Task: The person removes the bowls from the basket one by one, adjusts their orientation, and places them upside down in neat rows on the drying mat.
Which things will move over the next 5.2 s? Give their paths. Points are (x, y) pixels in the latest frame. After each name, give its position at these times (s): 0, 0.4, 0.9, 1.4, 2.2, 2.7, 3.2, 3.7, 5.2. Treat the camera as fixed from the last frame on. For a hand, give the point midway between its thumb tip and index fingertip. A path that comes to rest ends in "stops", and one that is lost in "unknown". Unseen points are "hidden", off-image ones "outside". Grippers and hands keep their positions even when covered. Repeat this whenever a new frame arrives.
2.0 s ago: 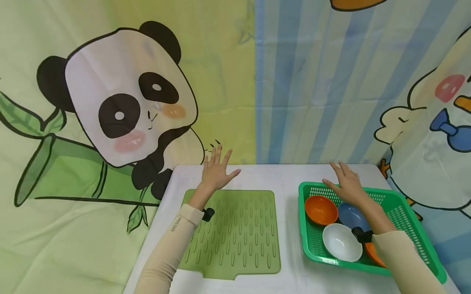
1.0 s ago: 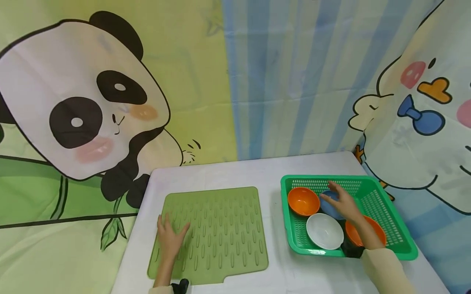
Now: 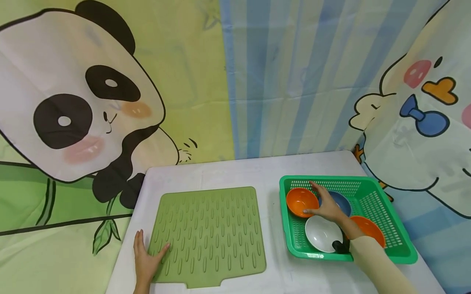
small orange bowl: (302, 203) (302, 203) (301, 202) (301, 203) (302, 203) (302, 204) (302, 202) (302, 197) (265, 188)
right hand: (305, 197) (303, 199) (301, 203) (301, 203) (303, 203) (303, 204) (302, 203) (302, 198) (271, 190)

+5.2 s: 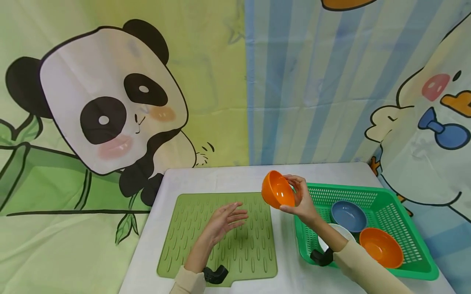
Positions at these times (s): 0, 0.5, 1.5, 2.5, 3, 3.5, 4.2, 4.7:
small orange bowl: (278, 190) (268, 196) (267, 200) (258, 202) (249, 204) (251, 205) (248, 201) (214, 199)
left hand: (237, 205) (258, 199) (257, 200) (247, 198) (242, 199) (244, 199) (240, 196) (209, 196)
right hand: (284, 192) (276, 198) (275, 201) (258, 201) (245, 204) (249, 205) (245, 201) (212, 200)

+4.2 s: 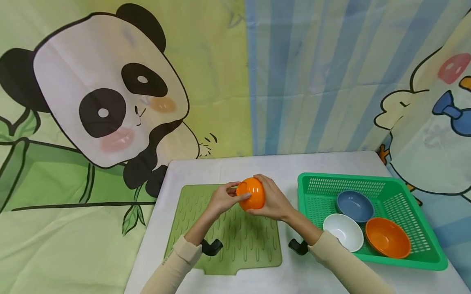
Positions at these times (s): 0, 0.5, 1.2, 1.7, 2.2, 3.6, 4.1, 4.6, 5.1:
small orange bowl: (251, 194) (217, 191) (200, 197) (200, 200) (201, 201) stops
left hand: (243, 189) (212, 189) (197, 193) (198, 196) (197, 197) (165, 222) stops
right hand: (248, 194) (215, 193) (200, 198) (201, 200) (201, 202) (372, 169) (373, 190) (364, 192) (356, 197)

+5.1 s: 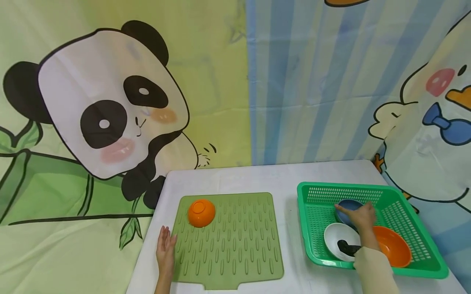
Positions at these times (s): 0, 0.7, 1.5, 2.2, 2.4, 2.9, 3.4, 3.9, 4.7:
blue bowl: (350, 214) (350, 212) (351, 211) (360, 204) (360, 196) (328, 182) (294, 186) (281, 193) (275, 191)
right hand: (355, 205) (352, 209) (349, 206) (359, 195) (360, 186) (330, 177) (296, 182) (283, 189) (277, 188)

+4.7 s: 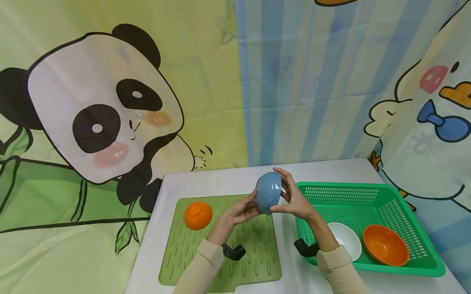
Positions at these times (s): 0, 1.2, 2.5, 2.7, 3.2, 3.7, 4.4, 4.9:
blue bowl: (269, 193) (239, 211) (242, 214) stops
left hand: (258, 194) (227, 209) (231, 207) (232, 207) (231, 206) (231, 206) (221, 204) (221, 205)
right hand: (271, 189) (241, 212) (244, 215) (244, 215) (244, 214) (245, 213) (306, 193) (352, 213)

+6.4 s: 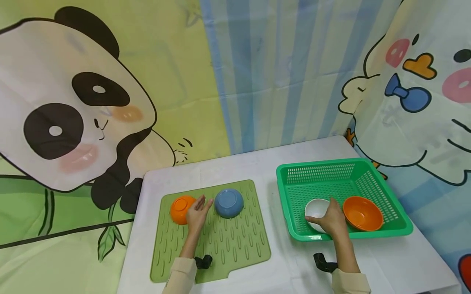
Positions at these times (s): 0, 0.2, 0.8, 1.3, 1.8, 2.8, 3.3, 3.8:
white bowl: (320, 215) (320, 214) (320, 214) (319, 212) (315, 201) (269, 196) (261, 203) (257, 202)
left hand: (205, 198) (205, 198) (204, 198) (195, 197) (209, 202) (256, 204) (254, 207) (250, 206)
right hand: (319, 210) (319, 212) (318, 213) (314, 208) (310, 194) (275, 192) (266, 200) (262, 200)

